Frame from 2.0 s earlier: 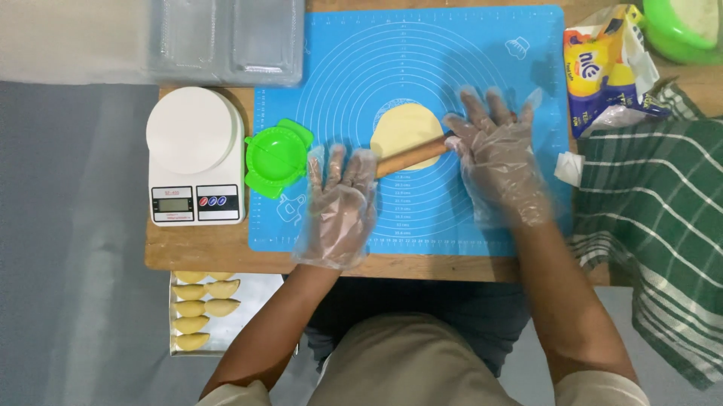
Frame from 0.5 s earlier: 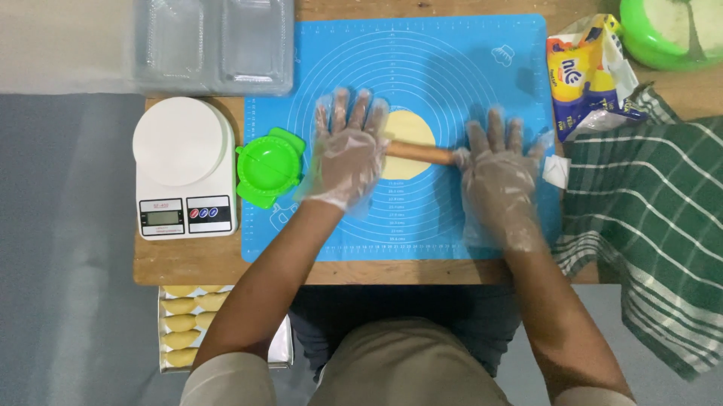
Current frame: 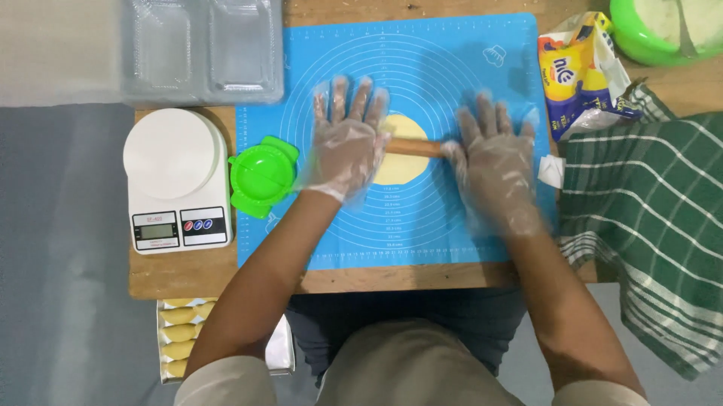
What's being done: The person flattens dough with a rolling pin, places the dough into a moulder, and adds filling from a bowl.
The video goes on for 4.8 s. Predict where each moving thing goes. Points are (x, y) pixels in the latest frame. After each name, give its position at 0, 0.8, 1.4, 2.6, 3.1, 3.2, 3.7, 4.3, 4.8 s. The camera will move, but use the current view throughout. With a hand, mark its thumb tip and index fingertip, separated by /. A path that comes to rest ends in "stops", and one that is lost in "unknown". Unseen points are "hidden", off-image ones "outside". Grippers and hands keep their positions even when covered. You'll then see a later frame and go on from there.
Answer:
wooden rolling pin: (416, 148) (396, 122) (405, 135) (405, 159) (394, 159) (395, 159) (432, 142) (416, 148) (412, 151)
left hand: (391, 130)/(381, 86) (373, 138)/(362, 97) (363, 141)/(386, 107) (367, 132)/(375, 112) (367, 130)/(373, 118) (363, 135)/(374, 116) (394, 99)/(415, 78) (365, 124)/(391, 105) (353, 132)/(380, 112)
right hand: (446, 143)/(458, 110) (413, 83)/(411, 54) (431, 133)/(445, 99) (401, 214)/(438, 167) (400, 227)/(417, 184) (419, 214)/(416, 182) (466, 186)/(465, 159) (429, 199)/(450, 164) (443, 191)/(444, 159)

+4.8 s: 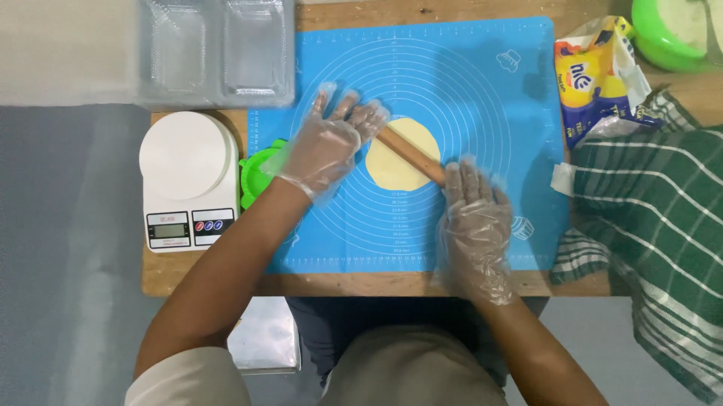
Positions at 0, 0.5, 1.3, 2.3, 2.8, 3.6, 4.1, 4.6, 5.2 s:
wooden rolling pin: (416, 157) (415, 160) (408, 168) (402, 169) (398, 173) (407, 148) (406, 164) (404, 170) (397, 167)
left hand: (356, 137)/(384, 117) (351, 137)/(381, 117) (337, 170)/(363, 133) (341, 207)/(347, 160) (347, 212)/(352, 169) (370, 147)/(368, 116) (365, 157)/(369, 127) (349, 150)/(364, 129) (334, 145)/(361, 123)
right hand: (446, 199)/(448, 167) (448, 183)/(458, 162) (437, 178)/(447, 161) (435, 171)/(444, 151) (428, 169)/(436, 151) (434, 158)/(455, 132) (434, 174)/(449, 150) (425, 187)/(442, 174) (422, 203)/(428, 169)

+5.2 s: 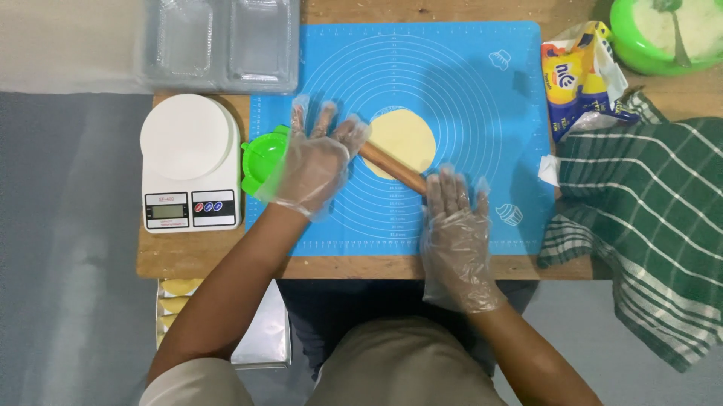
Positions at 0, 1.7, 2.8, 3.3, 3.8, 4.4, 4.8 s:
wooden rolling pin: (400, 171) (407, 154) (394, 135) (395, 150) (379, 136) (378, 119) (383, 145)
left hand: (339, 149)/(366, 128) (358, 145)/(370, 121) (337, 140)/(341, 110) (349, 134)/(347, 104) (343, 139)/(328, 105) (337, 103)/(332, 70) (330, 154)/(328, 119)
right hand: (425, 207)/(431, 174) (443, 180)/(439, 151) (424, 112)/(428, 89) (430, 156)/(431, 136) (406, 129)/(407, 102) (403, 103)/(418, 71) (402, 158)/(412, 122)

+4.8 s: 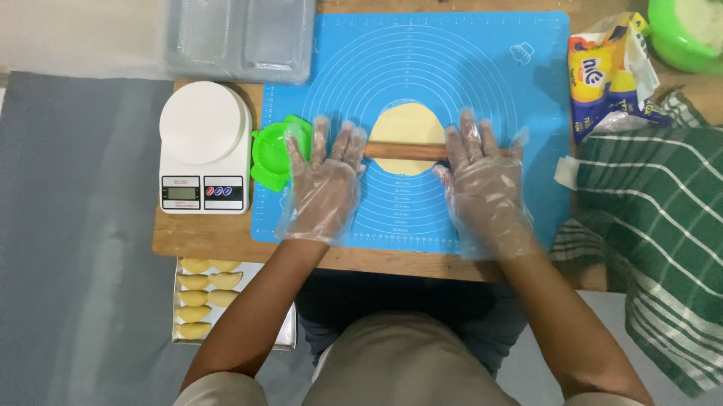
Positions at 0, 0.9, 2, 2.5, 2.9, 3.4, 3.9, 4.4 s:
wooden rolling pin: (416, 152) (415, 178) (423, 110) (423, 128) (430, 161) (428, 181) (440, 151) (530, 116)
left hand: (360, 160)/(360, 122) (368, 163)/(374, 129) (381, 108)/(371, 72) (395, 134)/(401, 96) (385, 143)/(402, 115) (364, 154)/(387, 126) (365, 143)/(377, 132) (411, 125)/(401, 114)
right hand: (435, 167)/(448, 128) (438, 199)/(449, 166) (443, 51)/(458, 20) (450, 109)/(468, 76) (437, 180)/(475, 142) (417, 227)/(452, 184) (474, 182)/(475, 162) (542, 162)/(553, 142)

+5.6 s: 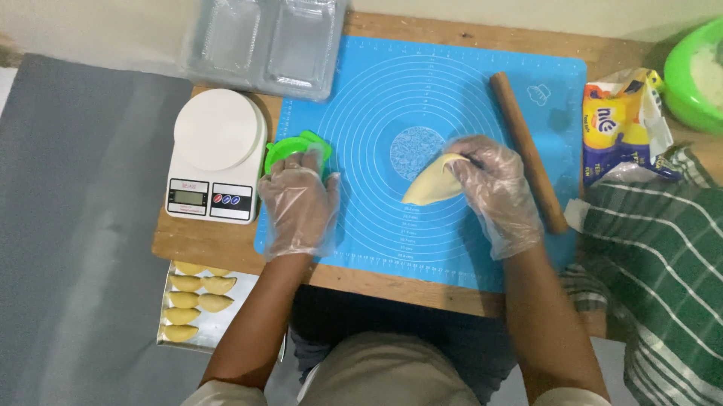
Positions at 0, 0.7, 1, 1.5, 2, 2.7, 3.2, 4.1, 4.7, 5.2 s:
round sheet of dough: (436, 180) (506, 158) (446, 176) (438, 159) (425, 162) (424, 162) (424, 165) (424, 164) (431, 168) (434, 172)
green plastic dumpling moulder: (297, 157) (422, 161) (418, 174) stops
left hand: (338, 179)/(320, 154) (450, 189)/(447, 150) (456, 196)/(448, 138) (422, 145)/(416, 140) (411, 147)/(411, 137) (408, 142)/(409, 140) (409, 146)/(410, 139) (410, 143)/(407, 141) (412, 146)/(416, 131) (425, 174)/(418, 126)
right hand: (448, 159)/(446, 153) (522, 137)/(523, 134) (462, 163)/(464, 156) (460, 153)/(469, 138) (447, 133)/(450, 132) (442, 129)/(442, 137) (449, 135)/(448, 140) (459, 156)/(457, 145) (461, 158)/(453, 134) (432, 182)/(453, 151)

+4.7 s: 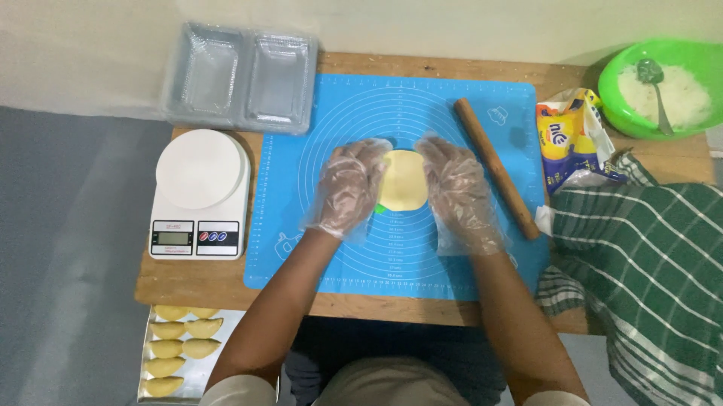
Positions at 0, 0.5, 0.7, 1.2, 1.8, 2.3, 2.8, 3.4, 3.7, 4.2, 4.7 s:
round sheet of dough: (402, 180) (406, 184) (404, 182) (402, 180) (402, 179) (407, 179) (407, 193) (407, 174) (406, 154) (410, 166) (408, 176)
green plastic dumpling moulder: (395, 185) (395, 185) (398, 184) (405, 181) (406, 178) (415, 176) (420, 190) (426, 170) (416, 150) (413, 160) (411, 171)
left hand: (384, 162)/(386, 149) (398, 186)/(387, 144) (397, 207)/(386, 148) (404, 212)/(381, 147) (399, 212)/(377, 142) (405, 212)/(384, 145) (395, 184)/(388, 140) (394, 154)/(404, 148) (384, 141)/(396, 121) (391, 144)/(406, 138) (395, 147)/(410, 139)
right hand: (429, 170)/(419, 149) (404, 192)/(421, 164) (416, 202)/(419, 157) (419, 202)/(419, 156) (410, 203)/(429, 151) (434, 165)/(441, 147) (422, 177)/(426, 152) (437, 167)/(434, 150) (423, 172)/(442, 135) (437, 167)/(441, 150) (434, 168)/(439, 149)

